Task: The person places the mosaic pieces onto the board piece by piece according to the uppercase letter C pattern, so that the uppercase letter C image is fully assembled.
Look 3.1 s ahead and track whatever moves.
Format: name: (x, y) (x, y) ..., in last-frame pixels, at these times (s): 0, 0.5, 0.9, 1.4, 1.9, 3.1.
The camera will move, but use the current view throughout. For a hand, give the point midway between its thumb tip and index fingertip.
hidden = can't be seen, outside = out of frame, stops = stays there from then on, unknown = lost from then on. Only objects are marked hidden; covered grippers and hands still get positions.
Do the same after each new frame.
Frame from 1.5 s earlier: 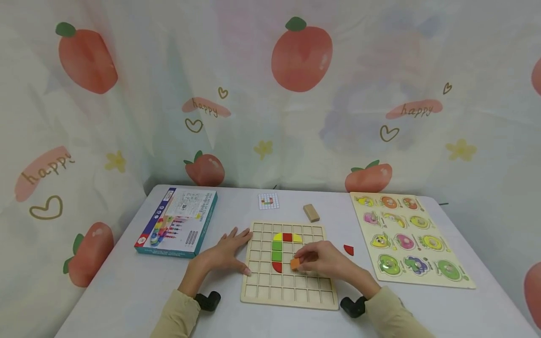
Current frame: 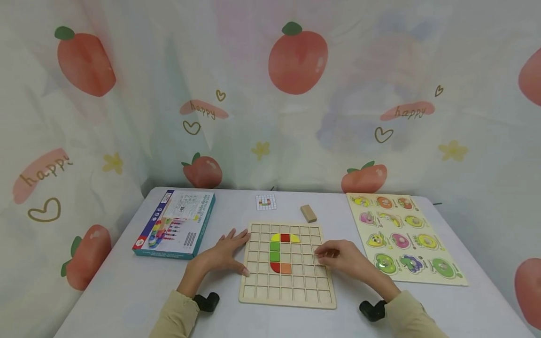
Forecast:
red quarter-circle mosaic piece: (345, 247) (345, 245) (345, 247) (340, 252) (327, 253) (299, 269)
right hand: (326, 256) (349, 246) (354, 246) (348, 252) (336, 252) (306, 263)

